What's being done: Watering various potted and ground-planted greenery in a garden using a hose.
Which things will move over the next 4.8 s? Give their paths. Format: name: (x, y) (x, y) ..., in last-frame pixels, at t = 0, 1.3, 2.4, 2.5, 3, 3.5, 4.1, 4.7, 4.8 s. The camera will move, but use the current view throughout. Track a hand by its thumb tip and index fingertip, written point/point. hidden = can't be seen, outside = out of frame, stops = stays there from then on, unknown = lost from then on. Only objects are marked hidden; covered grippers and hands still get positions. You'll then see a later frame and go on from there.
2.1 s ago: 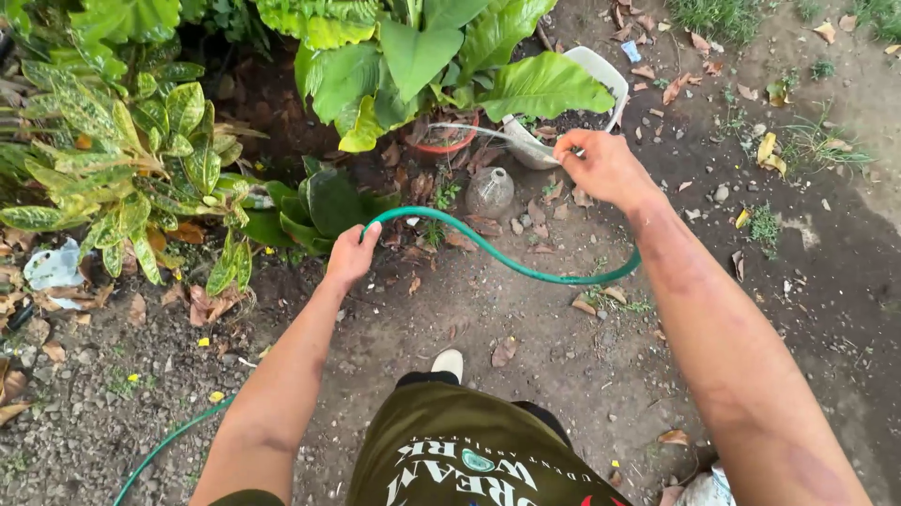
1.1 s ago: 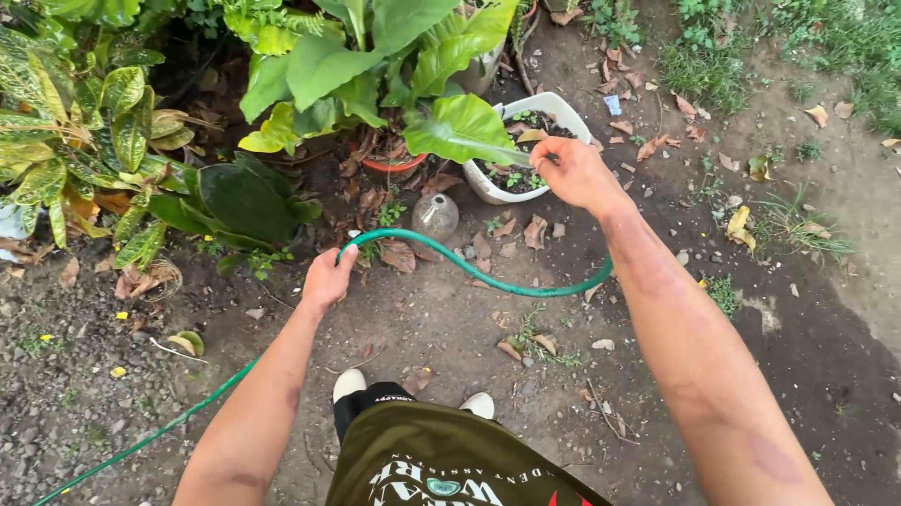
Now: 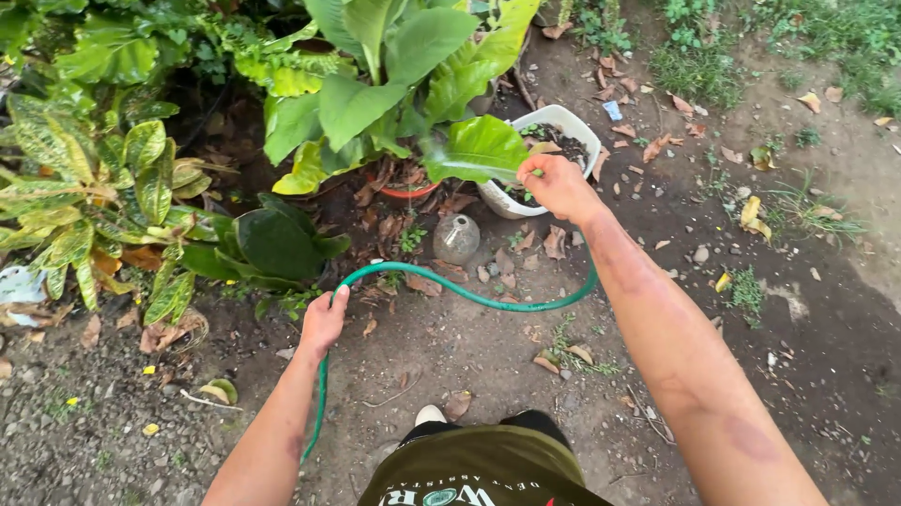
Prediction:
green garden hose: (458, 290) (444, 301) (438, 273) (440, 269) (448, 270) (464, 282) (474, 298) (457, 293) (456, 294)
left hand: (345, 289)/(343, 308) (325, 323)/(330, 344) (307, 303)/(314, 325) (308, 299)/(316, 320) (315, 285)/(320, 307) (333, 273)/(333, 295) (345, 280)/(345, 301) (331, 288)/(332, 310) (330, 290)/(331, 311)
right hand: (524, 177)/(520, 179) (501, 170)/(495, 166) (527, 88)/(524, 83) (526, 86)/(521, 81) (550, 104)/(542, 101) (577, 142)/(572, 143) (580, 165)/(576, 167) (524, 179)/(521, 179) (523, 179)/(520, 180)

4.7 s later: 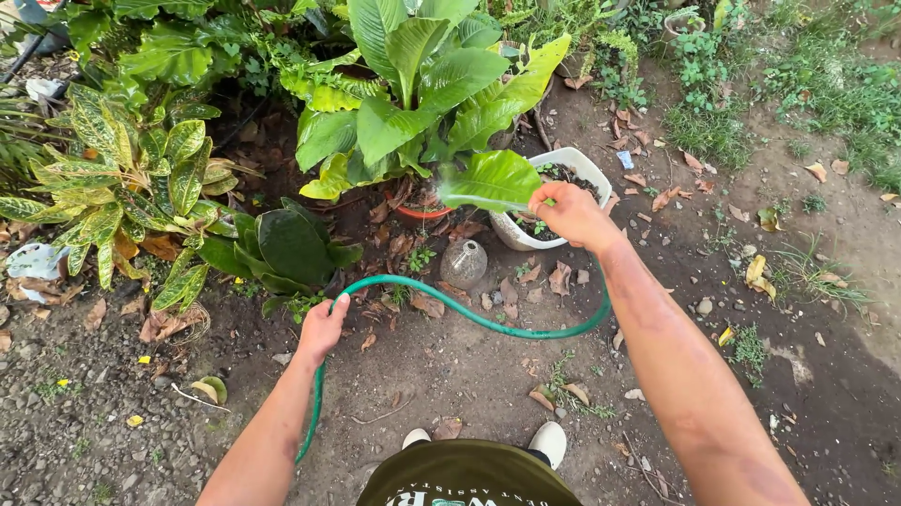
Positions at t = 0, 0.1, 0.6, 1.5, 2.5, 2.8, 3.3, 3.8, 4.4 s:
right hand: (535, 207)/(533, 208) (535, 208)/(532, 209) (530, 205)/(529, 207) (527, 202)/(525, 203) (526, 199)/(527, 199) (527, 198)/(528, 199) (532, 193)/(533, 197) (549, 183)/(548, 183) (522, 193)/(516, 191)

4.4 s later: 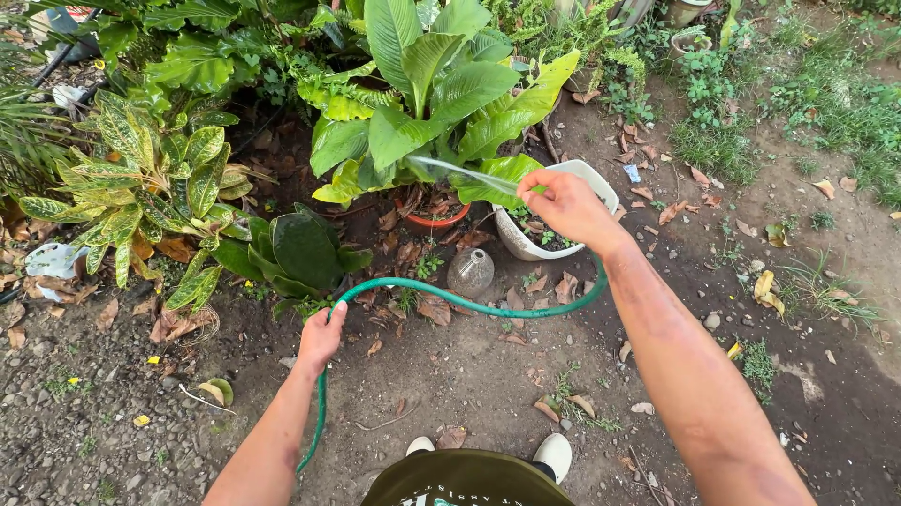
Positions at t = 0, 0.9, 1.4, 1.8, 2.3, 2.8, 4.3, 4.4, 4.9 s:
right hand: (528, 199)/(522, 196) (524, 204)/(521, 202) (541, 206)/(541, 205) (546, 205)/(546, 206) (538, 205)/(539, 205) stops

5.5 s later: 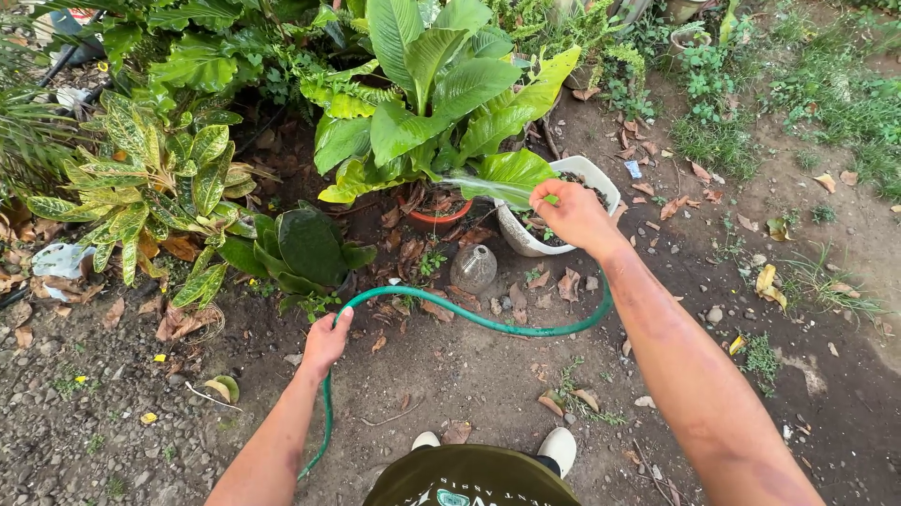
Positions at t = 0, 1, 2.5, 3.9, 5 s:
green garden hose: (470, 316) (458, 306) (482, 304) (484, 346) (616, 354)
left hand: (349, 310)/(347, 331) (338, 307)/(337, 328) (350, 296)/(346, 319) (370, 321)/(364, 341) (482, 310)/(475, 330)
right hand: (536, 204)/(535, 204) (532, 197)/(529, 191) (599, 179)/(595, 179) (590, 267)/(587, 262) (732, 285)/(727, 285)

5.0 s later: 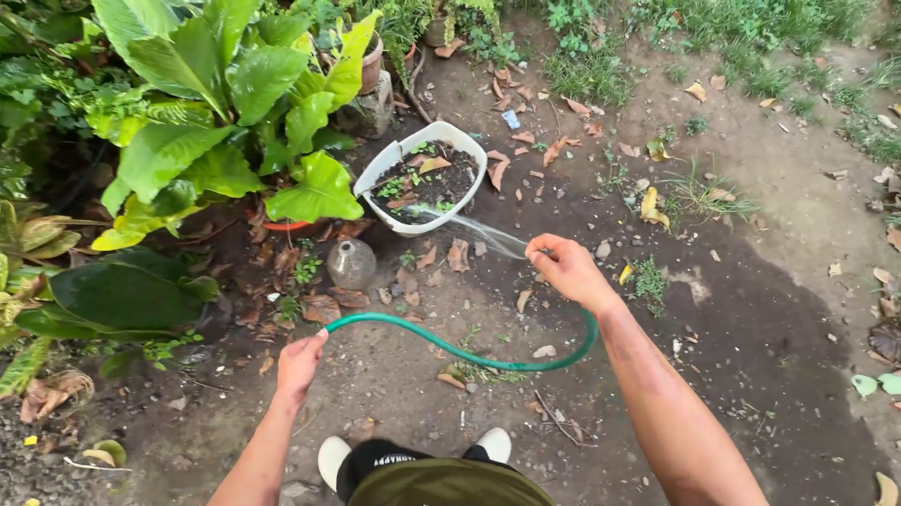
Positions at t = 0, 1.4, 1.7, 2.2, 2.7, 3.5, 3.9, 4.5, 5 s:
green garden hose: (450, 349) (532, 190) (576, 173) (628, 126) (596, 96) (594, 58) (623, 52) (664, 40) (677, 5)
left hand: (324, 333)/(320, 357) (432, 204)/(433, 222) (476, 196)/(479, 213) (544, 161)/(551, 175) (532, 134)/(540, 150) (581, 102)/(593, 113) (635, 105)/(648, 109) (702, 92)/(710, 93) (726, 41)/(731, 43)
right hand: (531, 256)/(530, 255) (563, 121)/(557, 123) (599, 102)/(594, 106) (639, 56)/(631, 60) (594, 38)/(587, 41) (558, 9)/(551, 14) outside/(566, 4) outside outside

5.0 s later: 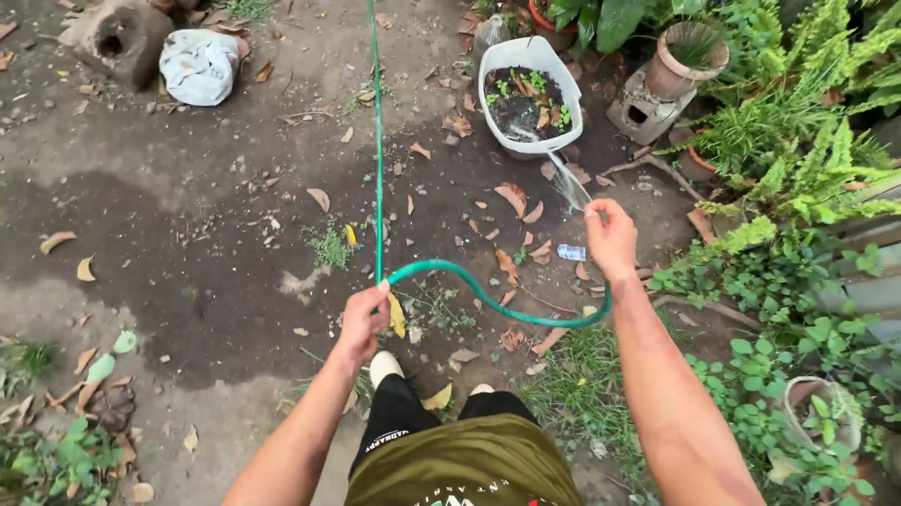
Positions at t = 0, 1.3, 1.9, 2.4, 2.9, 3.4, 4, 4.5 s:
green garden hose: (489, 301) (510, 357) (570, 319) (523, 256) (469, 202) (465, 203) (456, 187) (517, 177)
left hand: (382, 286)/(379, 310) (395, 326)/(388, 335) (474, 266)/(469, 269) (448, 195)/(443, 198) (405, 149)/(405, 153) (408, 157)/(403, 162) (398, 139)/(395, 145) (453, 125)/(449, 131)
right hand: (590, 211)/(590, 209) (628, 264)/(626, 260) (659, 283)/(655, 278) (616, 221)/(611, 221) (570, 172)/(570, 173) (566, 176)/(565, 176) (553, 148)/(553, 150) (628, 131)/(627, 135)

